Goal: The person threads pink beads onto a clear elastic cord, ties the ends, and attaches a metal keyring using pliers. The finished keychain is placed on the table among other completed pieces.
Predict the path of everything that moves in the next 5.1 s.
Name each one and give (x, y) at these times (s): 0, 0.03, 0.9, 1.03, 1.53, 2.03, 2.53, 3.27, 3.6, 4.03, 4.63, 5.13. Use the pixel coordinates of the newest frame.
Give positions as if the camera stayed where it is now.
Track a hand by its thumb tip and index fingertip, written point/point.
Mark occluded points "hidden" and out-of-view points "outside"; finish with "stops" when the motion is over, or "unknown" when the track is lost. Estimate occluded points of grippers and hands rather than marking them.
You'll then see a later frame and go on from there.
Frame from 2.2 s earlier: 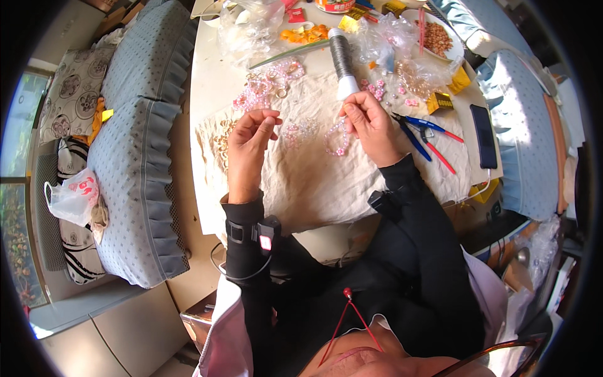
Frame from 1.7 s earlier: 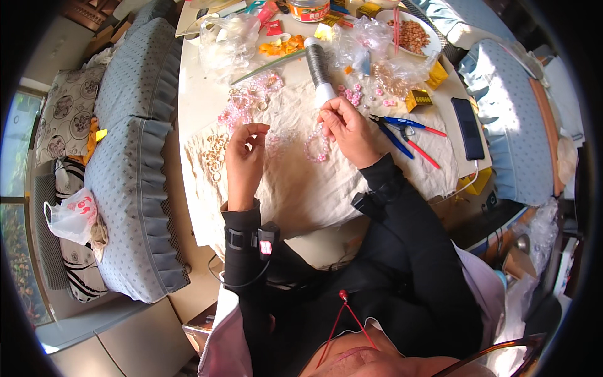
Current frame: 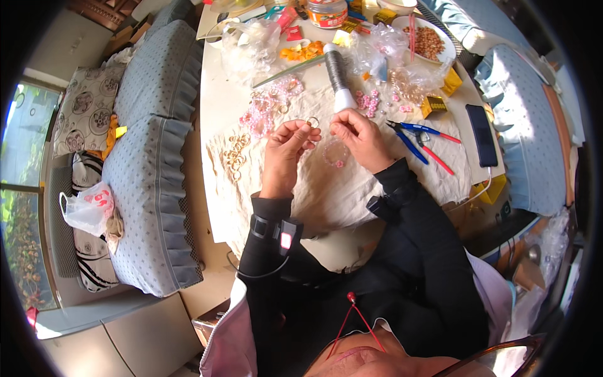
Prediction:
gold metal keyring: (313, 123) (317, 123) (331, 118) (330, 118) (335, 125) (338, 127) (332, 125) (324, 122) (323, 122) (325, 126) stops
left hand: (299, 128)/(301, 126) (309, 126)/(311, 124) (321, 124)/(326, 121) (323, 124)/(325, 121) (325, 124)/(324, 122) (328, 135)/(334, 127) (339, 141)/(337, 134) (314, 118)/(322, 122) (318, 119)/(324, 124) (324, 124)/(324, 128) (327, 131)/(325, 126) (322, 133)/(324, 128)

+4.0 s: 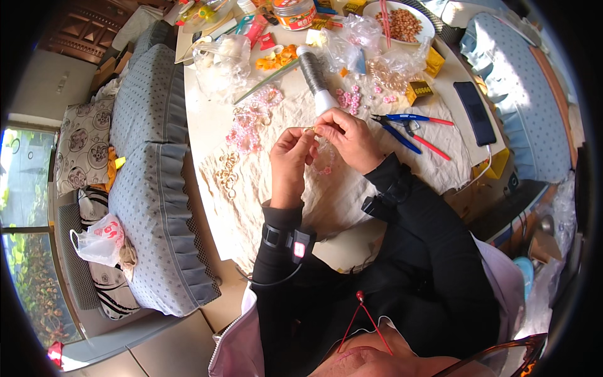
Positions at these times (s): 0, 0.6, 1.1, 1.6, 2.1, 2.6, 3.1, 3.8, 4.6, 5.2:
pink bead loop on clear cord: (324, 161) (325, 161) (325, 161) (321, 155) (315, 158) (313, 158) (309, 165) (311, 162) (309, 159) (306, 158)
gold metal keyring: (309, 131) (310, 132) (313, 133) (315, 135) (310, 132) (314, 138) (318, 134) (319, 140) (314, 136) (312, 131)
right hand: (317, 127)/(319, 125) (316, 129)/(314, 126) (317, 134)/(314, 129) (329, 114)/(326, 117) (330, 112)/(327, 115) (329, 114)/(327, 113) (322, 123)/(318, 120) (319, 131)/(321, 129) (321, 131)/(322, 127) (323, 125)/(325, 121)

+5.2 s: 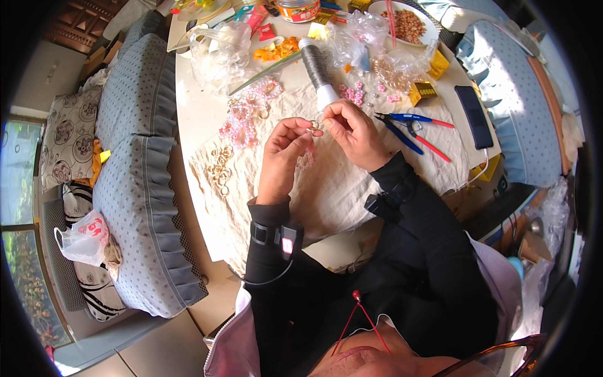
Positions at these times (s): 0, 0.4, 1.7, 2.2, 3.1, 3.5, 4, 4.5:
right hand: (326, 121)/(328, 117) (322, 127)/(322, 123) (317, 138)/(323, 128) (318, 137)/(322, 129) (321, 137)/(324, 128) stops

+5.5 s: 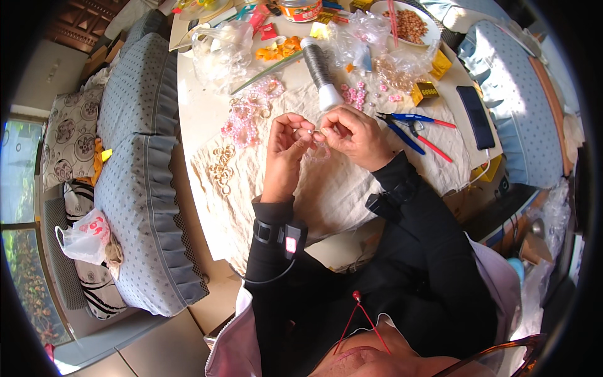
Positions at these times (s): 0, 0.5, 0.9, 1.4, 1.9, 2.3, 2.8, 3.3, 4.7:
pink bead loop on clear cord: (313, 142) (312, 141) (313, 146) (313, 148) (316, 140) (320, 142) (320, 146) (318, 146) (321, 151)
left hand: (308, 131)/(301, 119) (315, 133)/(304, 119) (307, 131)/(296, 113) (306, 132)/(302, 120) (305, 127)/(309, 125) (308, 131)/(306, 125) (308, 131)/(309, 127) (308, 135)/(307, 129) (310, 134)/(310, 134)

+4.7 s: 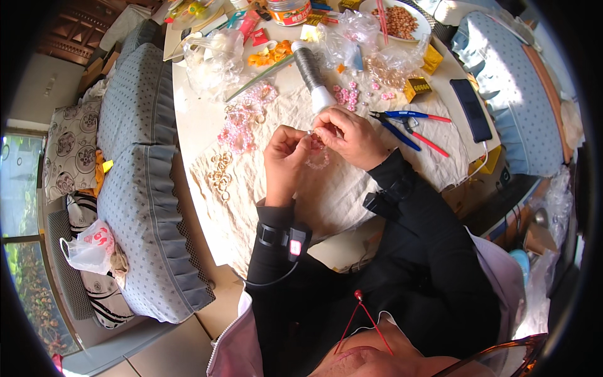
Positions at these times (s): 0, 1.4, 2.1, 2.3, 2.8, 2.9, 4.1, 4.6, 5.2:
pink bead loop on clear cord: (317, 154) (322, 140) (325, 138) (323, 144) (318, 145) (318, 145) (324, 151) (322, 177) (338, 183)
gold metal keyring: hidden hidden hidden (314, 128) (318, 132) (319, 135) (321, 133) (310, 153) (326, 161)
left hand: (305, 137)/(305, 137) (302, 139)/(304, 133) (309, 139)/(309, 135) (310, 135)/(311, 132) (311, 136)/(316, 133) (311, 137)/(316, 135) (308, 134)/(320, 135) (298, 156)/(310, 149) (315, 169)/(318, 157)
right hand: (318, 131)/(322, 124) (317, 137)/(317, 128) (321, 131)/(323, 122) (319, 125)/(317, 120) (319, 124)/(311, 118) (319, 125)/(312, 115) (321, 116)/(316, 112) (328, 160)/(329, 150) (341, 180)/(350, 169)

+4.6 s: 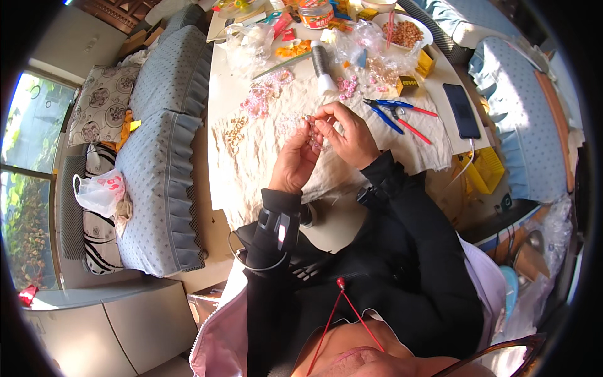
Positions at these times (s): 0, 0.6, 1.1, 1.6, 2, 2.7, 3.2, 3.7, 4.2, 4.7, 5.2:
pink bead loop on clear cord: (315, 140) (325, 145) (318, 130) (316, 106) (316, 108) (315, 110) (312, 114) (316, 114) stops
gold metal keyring: (307, 120) (317, 125) (312, 115) (313, 92) (316, 90) (306, 94) (308, 99) (312, 93) (309, 93) stops
red-handled pliers: (403, 116) (403, 116) (403, 116) (403, 116) (403, 116) (403, 116) (403, 116) (403, 116) (402, 117) (407, 120) (416, 118)
left hand: (299, 124)/(310, 120) (309, 133)/(314, 125) (310, 119)/(313, 114) (311, 95)/(315, 89) (310, 92)/(317, 94) (302, 96)/(311, 95) (308, 98)/(317, 97) (304, 98)/(309, 96) (300, 96)/(307, 95) stops
right hand: (319, 123)/(321, 117) (326, 139)/(334, 131) (323, 118)/(325, 114) (319, 97)/(325, 94) (322, 99)/(325, 94) (326, 95)/(324, 91) (316, 103)/(314, 103) (317, 102)/(319, 102) (395, 126)/(406, 100) (411, 137)/(420, 107) (428, 137)/(431, 110)

